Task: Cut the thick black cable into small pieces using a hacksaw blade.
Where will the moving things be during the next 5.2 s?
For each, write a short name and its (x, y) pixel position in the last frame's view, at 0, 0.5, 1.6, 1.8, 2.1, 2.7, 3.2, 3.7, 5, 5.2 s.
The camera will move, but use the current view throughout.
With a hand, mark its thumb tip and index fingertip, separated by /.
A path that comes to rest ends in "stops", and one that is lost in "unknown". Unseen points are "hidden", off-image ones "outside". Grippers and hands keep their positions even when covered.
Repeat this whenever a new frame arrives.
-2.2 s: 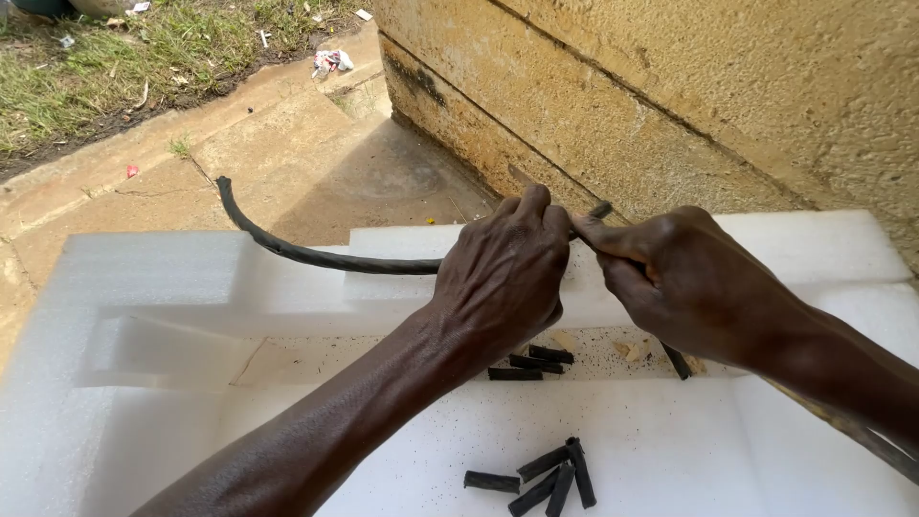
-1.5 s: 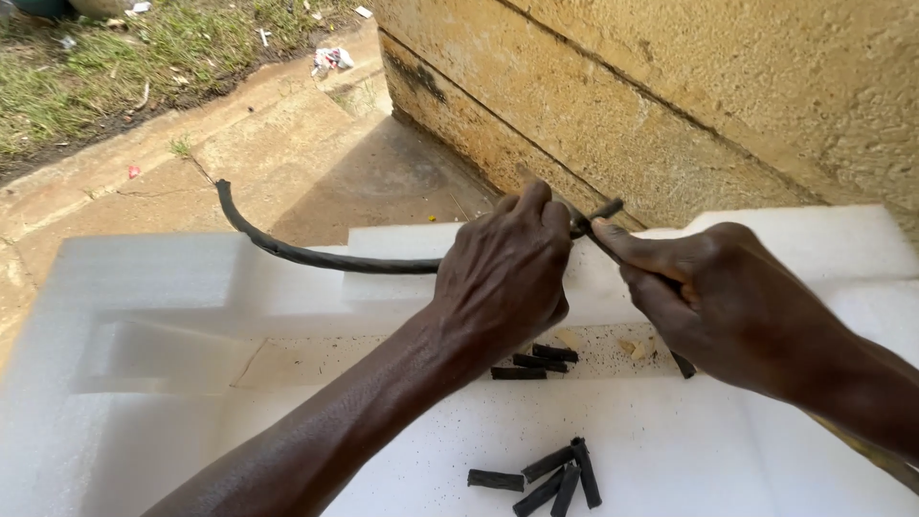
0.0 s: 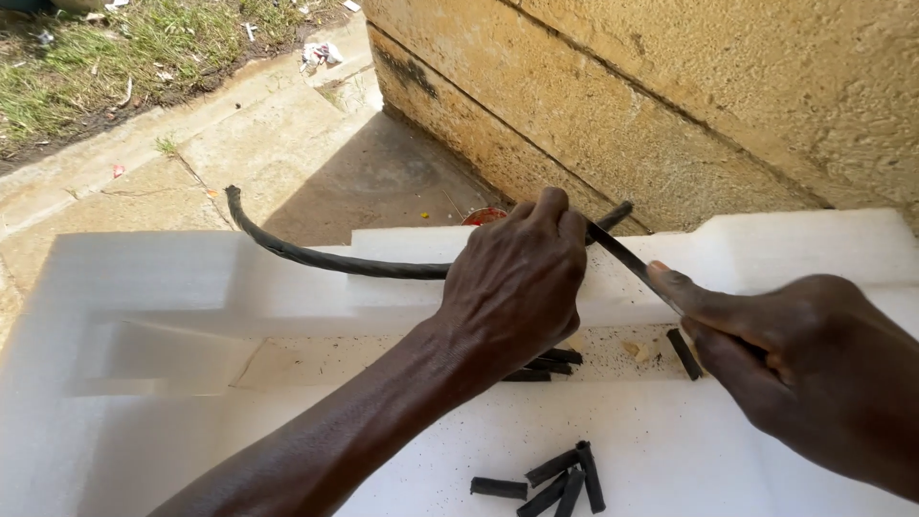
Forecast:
long thick black cable: (409, 270) (422, 260) (418, 271) (418, 266) (415, 268) (412, 266) (412, 264) (414, 271) (382, 311) (357, 341)
hacksaw blade: (675, 302) (699, 313) (681, 320) (687, 311) (704, 339) (710, 347) (740, 366) (737, 362) (696, 297) (642, 318)
left hand: (549, 261)/(562, 253) (560, 265)/(567, 240) (550, 265)/(555, 250) (550, 268)/(564, 257) (545, 268)/(554, 246) (546, 259)/(549, 248) (545, 260)/(550, 250) (549, 266)/(552, 265) (573, 293)/(563, 293) (563, 299)/(563, 290)
right hand: (698, 331)/(645, 267) (732, 348)/(690, 282) (684, 344)/(640, 275) (703, 329)/(649, 263) (654, 303)/(604, 243) (639, 297)/(592, 229) (642, 282)/(587, 232) (614, 271)/(578, 225) (646, 264)/(623, 274) (616, 266)/(600, 319)

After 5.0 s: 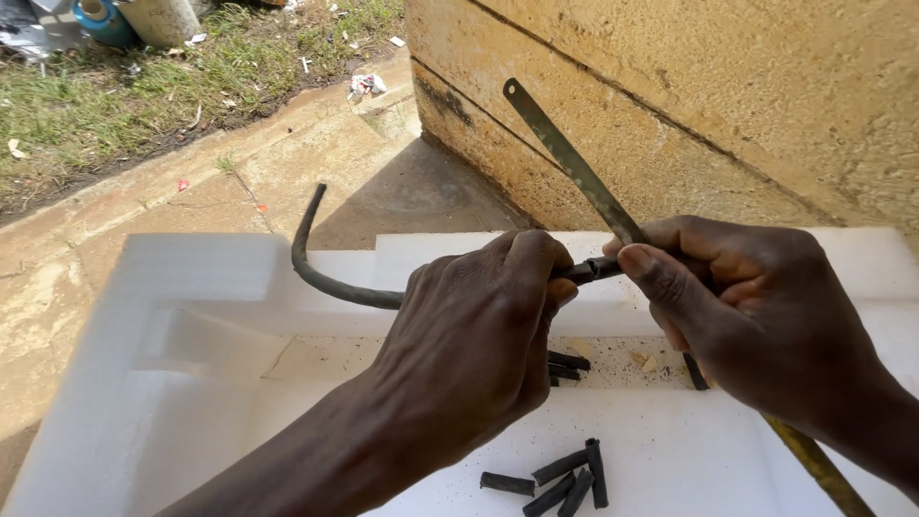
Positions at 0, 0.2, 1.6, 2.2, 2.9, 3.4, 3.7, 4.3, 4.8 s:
long thick black cable: (388, 300) (364, 321) (359, 273) (364, 274) (395, 285) (395, 289) (406, 285) (380, 284) (384, 285)
hacksaw blade: (675, 294) (625, 314) (655, 338) (686, 363) (640, 352) (639, 364) (704, 399) (671, 365) (656, 390)
left hand: (559, 286)/(549, 287) (539, 281)/(543, 277) (523, 276)/(537, 269) (540, 270)/(549, 282) (538, 260)/(546, 264) (522, 304)/(539, 274) (549, 274)/(559, 263) (549, 276)/(551, 262) (546, 272)/(551, 260)
right hand: (628, 263)/(610, 275) (600, 265)/(588, 316) (596, 293)/(568, 231) (581, 266)/(555, 242) (635, 374)/(608, 294) (630, 383)/(602, 298) (717, 425)/(687, 340) (603, 287)/(568, 233) (653, 398)/(627, 311)

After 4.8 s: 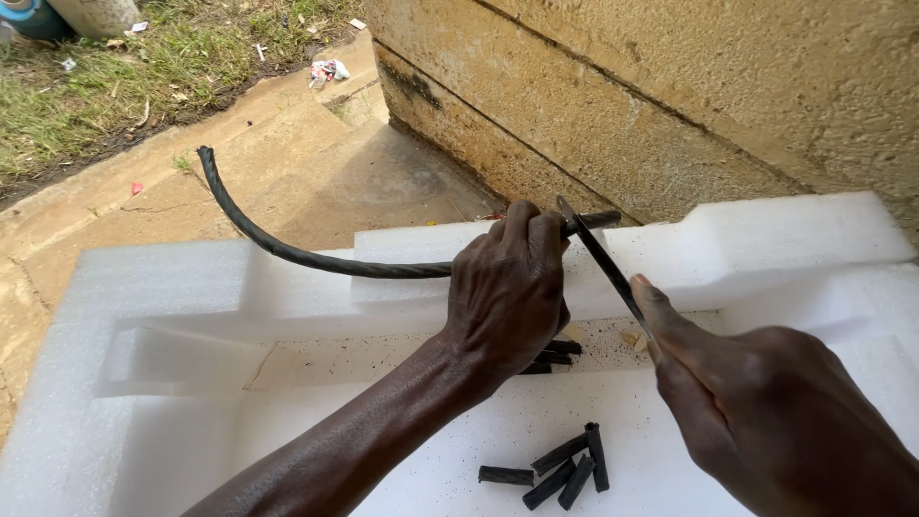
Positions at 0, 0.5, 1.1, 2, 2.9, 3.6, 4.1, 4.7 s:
long thick black cable: (382, 270) (389, 270) (378, 273) (381, 272) (377, 261) (421, 248) (431, 252) (418, 267)
hacksaw blade: (668, 359) (748, 297) (674, 357) (677, 288) (675, 265) (688, 267) (721, 275) (712, 314)
short black cable piece: hidden hidden hidden (596, 242) hidden (463, 455) stops
left hand: (549, 248)/(554, 235) (565, 244)/(563, 233) (554, 250)/(558, 236) (552, 267)/(572, 234) (565, 239)/(565, 213) (550, 247)/(556, 239) (553, 274)/(561, 248) (569, 248)/(567, 236)
right hand: (665, 367)/(635, 281) (671, 264)/(665, 285) (679, 381)/(650, 291) (592, 254)/(584, 276) (597, 240)/(591, 281) (610, 197)/(633, 241) (661, 186)/(621, 192) (632, 245)/(596, 188)

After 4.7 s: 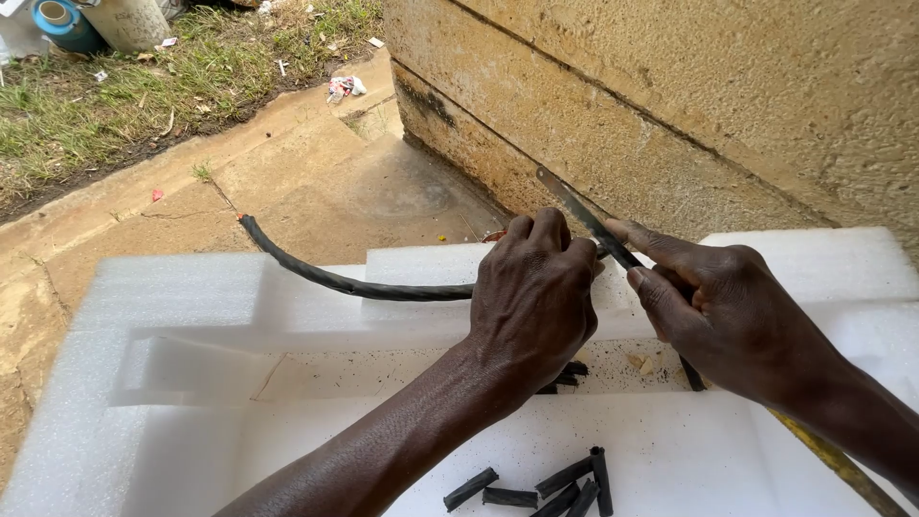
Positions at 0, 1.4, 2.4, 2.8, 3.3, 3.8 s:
hacksaw blade: (718, 352) (718, 362) (717, 352) (677, 330) (685, 355) (697, 369)
left hand: (575, 278)/(573, 266) (554, 289)/(560, 262) (570, 274)/(576, 275) (551, 280)/(559, 268) (553, 282)/(556, 244) (549, 260)/(557, 253)
right hand: (637, 279)/(601, 220) (635, 291)/(586, 241) (612, 276)/(608, 290) (685, 346)/(633, 280) (655, 343)/(618, 275) (635, 312)/(593, 249)

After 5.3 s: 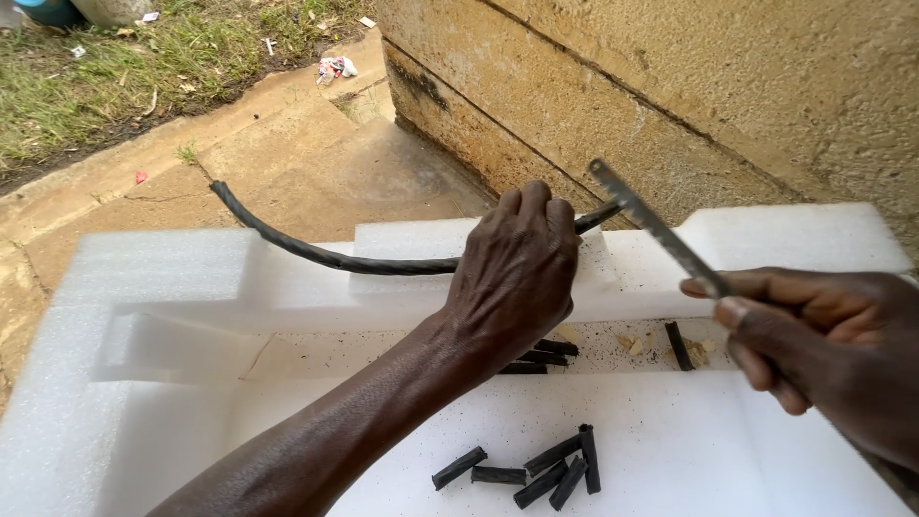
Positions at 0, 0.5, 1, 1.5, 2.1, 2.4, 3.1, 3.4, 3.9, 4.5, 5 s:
long thick black cable: (408, 267) (421, 267) (439, 262) (421, 261) (427, 267) (424, 268) (427, 279) (414, 270) (406, 273) (403, 277) (420, 279)
hacksaw blade: (747, 316) (713, 313) (722, 315) (708, 341) (737, 350) (712, 326) (734, 332) (702, 351) (713, 360) (700, 361) (731, 367)
left hand: (542, 239)/(551, 241) (552, 272)/(559, 244) (572, 237)/(579, 242) (555, 255)/(563, 224) (563, 251)/(566, 241) (569, 233)/(563, 255) (595, 242)/(585, 248) (556, 240)/(561, 247) (553, 246)/(560, 247) (546, 252)/(555, 251) (560, 257)/(567, 255)
right hand: (725, 308)/(685, 287) (671, 286)/(633, 219) (679, 280)/(640, 231) (671, 302)/(618, 226) (640, 268)/(595, 218) (695, 319)/(647, 261) (617, 252)/(606, 275) (634, 285)/(594, 220) (623, 269)/(596, 210) (639, 288)/(599, 224) (638, 274)/(600, 224)

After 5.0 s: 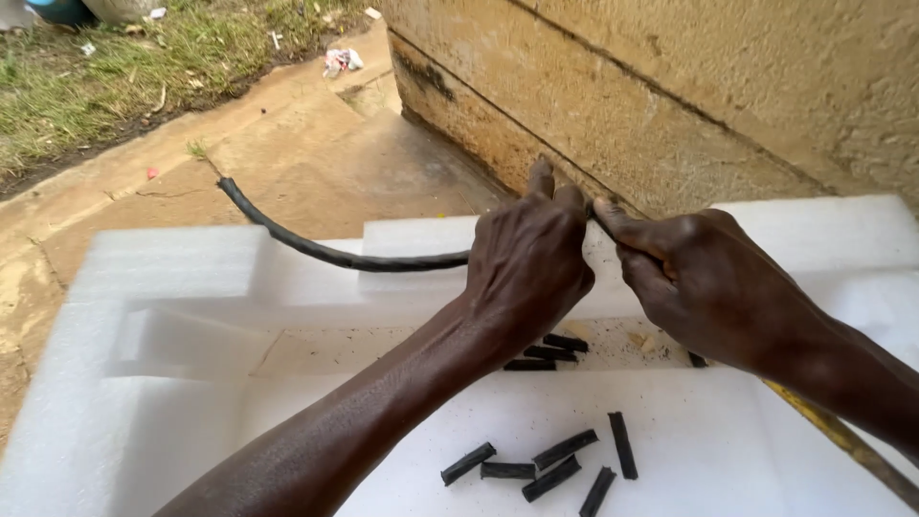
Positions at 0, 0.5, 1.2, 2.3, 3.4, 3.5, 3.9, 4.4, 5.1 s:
long thick black cable: (409, 264) (392, 274) (414, 257) (421, 259) (419, 260) (416, 263) (422, 259) (420, 263) (423, 257)
hacksaw blade: (725, 342) (725, 305) (715, 346) (707, 338) (714, 334) (731, 330) (727, 343) (728, 361) (745, 359)
left hand: (552, 237)/(558, 235) (545, 245)/(545, 249) (553, 254)/(562, 236) (559, 238)/(570, 243) (561, 228)/(566, 238) (561, 233)/(569, 246) (565, 228)/(566, 236) (558, 244)/(563, 238) (563, 263)/(568, 241)
right hand: (630, 251)/(591, 201) (636, 246)/(593, 203) (674, 330)/(633, 248) (687, 332)/(646, 257) (691, 331)/(646, 257) (697, 316)/(652, 255) (671, 316)/(631, 248) (668, 304)/(620, 234) (688, 303)/(646, 231)

